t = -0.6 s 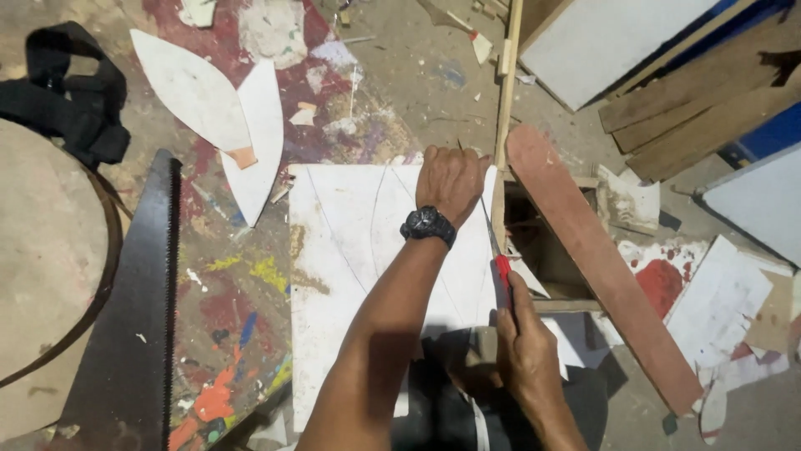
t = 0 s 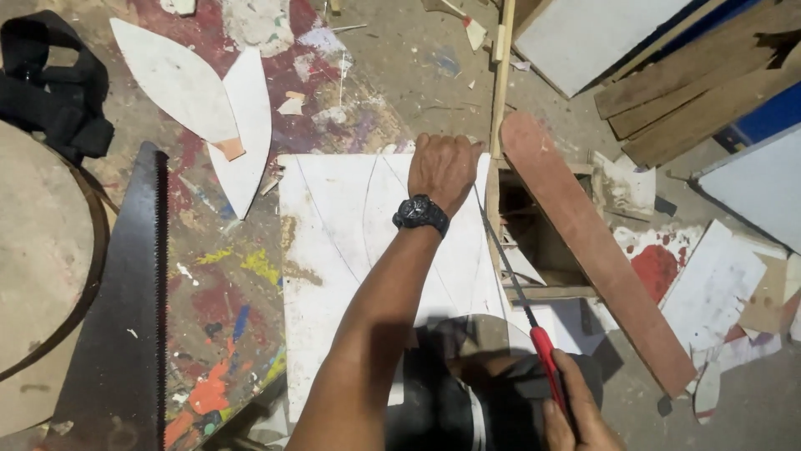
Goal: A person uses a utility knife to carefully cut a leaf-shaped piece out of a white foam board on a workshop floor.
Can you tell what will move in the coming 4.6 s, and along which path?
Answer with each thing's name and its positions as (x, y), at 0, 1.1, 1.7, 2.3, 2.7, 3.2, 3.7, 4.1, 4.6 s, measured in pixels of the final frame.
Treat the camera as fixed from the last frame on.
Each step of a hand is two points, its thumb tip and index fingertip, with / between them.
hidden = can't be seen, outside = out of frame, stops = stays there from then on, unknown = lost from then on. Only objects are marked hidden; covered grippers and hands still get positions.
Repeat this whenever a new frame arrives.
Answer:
red-handled narrow saw knife: (537, 330) (504, 267) (498, 261) (490, 252) (492, 247) (501, 267) (507, 284) (500, 276) (501, 269)
right hand: (551, 396)/(557, 349) (509, 327)/(518, 280) (514, 355)/(507, 276) (494, 303)/(506, 265) (500, 302)/(509, 258) (512, 321)/(521, 281) (515, 342)/(525, 294) (509, 346)/(518, 291) (506, 323)/(513, 277)

